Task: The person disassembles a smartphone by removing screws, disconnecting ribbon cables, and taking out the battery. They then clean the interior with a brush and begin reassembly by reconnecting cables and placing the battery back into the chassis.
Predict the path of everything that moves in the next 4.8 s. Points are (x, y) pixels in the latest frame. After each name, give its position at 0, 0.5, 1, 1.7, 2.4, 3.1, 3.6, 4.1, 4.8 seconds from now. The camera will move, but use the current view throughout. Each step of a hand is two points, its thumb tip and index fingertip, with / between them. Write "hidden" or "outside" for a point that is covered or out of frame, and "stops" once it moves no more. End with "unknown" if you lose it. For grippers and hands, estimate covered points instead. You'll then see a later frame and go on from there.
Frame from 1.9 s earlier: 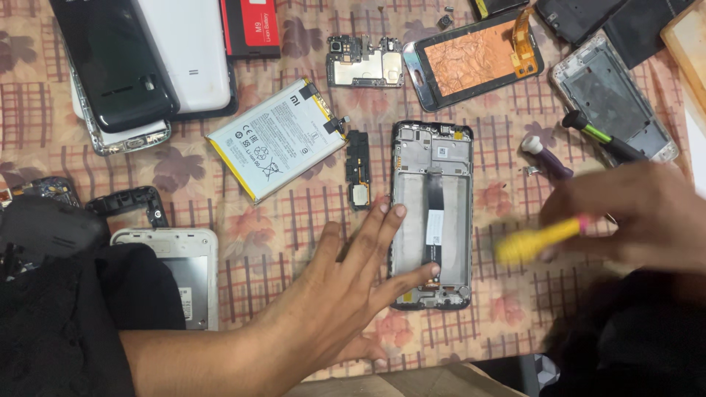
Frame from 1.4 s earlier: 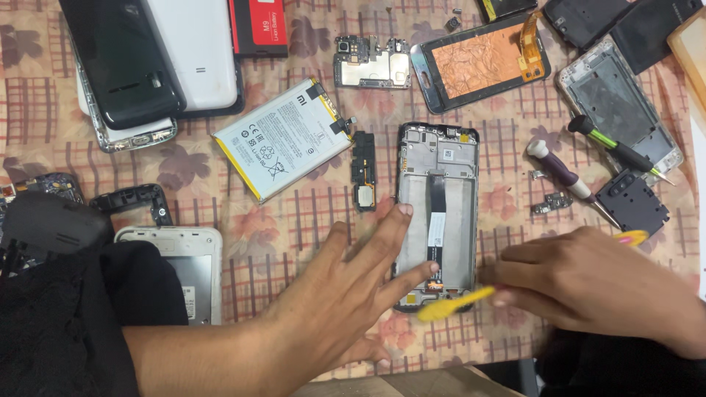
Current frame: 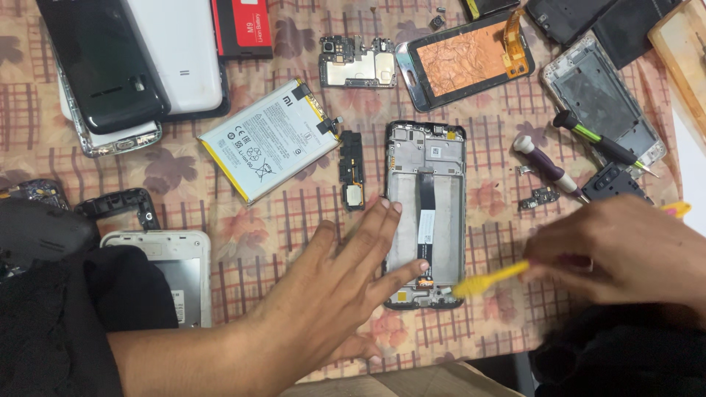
yellow and pink toothbrush: (541, 262) (612, 98) (594, 103) (579, 99) (598, 105) stops
black loudspeaker module: (351, 170) (351, 170) (351, 170) (351, 169) (431, 303) hidden hidden (288, 249) (288, 249)
small charging port circuit board: (538, 198) (538, 198) (538, 198) (538, 198) (538, 198) (538, 198) (523, 214) (432, 307) (421, 297)
left hand: (377, 352)/(424, 252) (379, 353)/(426, 252) (377, 351)/(425, 251) (315, 190)/(351, 159) (405, 323)/(394, 317) (319, 302)/(297, 289) (305, 243)/(324, 211) (346, 294)/(351, 280) (360, 301)/(358, 287)
right hand: (530, 272)/(527, 266) (600, 96)/(611, 75) (588, 101)/(603, 88) (560, 128)/(570, 119) (455, 343)/(454, 298) (555, 181)/(559, 173) (524, 229)/(516, 207) (450, 318)/(445, 303) (435, 314)/(439, 298)

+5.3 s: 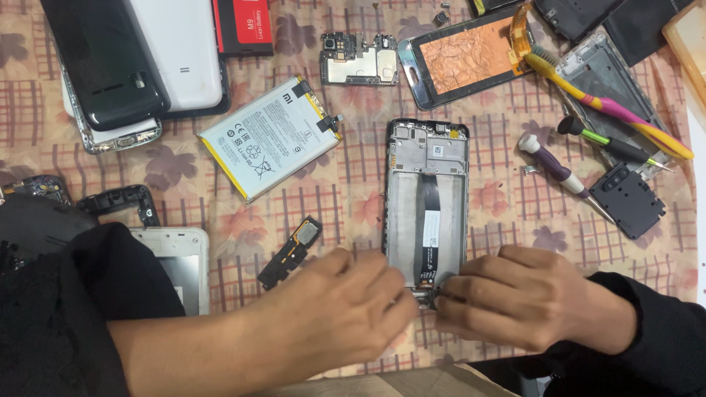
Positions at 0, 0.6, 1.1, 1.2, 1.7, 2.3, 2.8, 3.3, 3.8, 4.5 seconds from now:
small charging port circuit board: (427, 298) (438, 295) (445, 298) (445, 299) (441, 300) stops
left hand: (376, 321)/(375, 301) (386, 346)/(413, 315) (388, 332)/(414, 300) (391, 330)/(418, 300) (397, 320)/(417, 298) (393, 323)/(418, 295) stops
right hand: (445, 315)/(446, 298) (460, 302)/(451, 281) (463, 294)/(457, 278) (463, 297)/(457, 280) (456, 299)/(457, 285) (468, 301)/(455, 288) (477, 306)/(448, 291) (467, 301)/(456, 290) (459, 305)/(456, 293) (462, 305)/(457, 293)

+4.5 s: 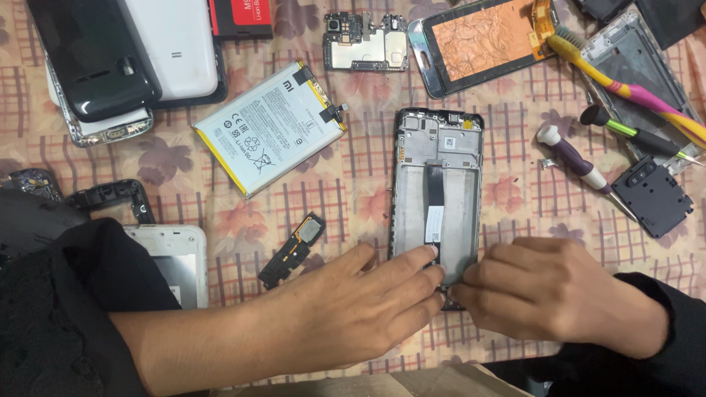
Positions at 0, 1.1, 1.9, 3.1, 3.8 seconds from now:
left hand: (400, 322)/(428, 292) (395, 326)/(426, 294) (398, 325)/(428, 294) (397, 367)/(436, 297) (397, 387)/(429, 295)
right hand: (471, 301)/(466, 289) (469, 312)/(482, 300) (476, 306)/(479, 296) (477, 298)/(469, 291) (485, 297)/(467, 289)

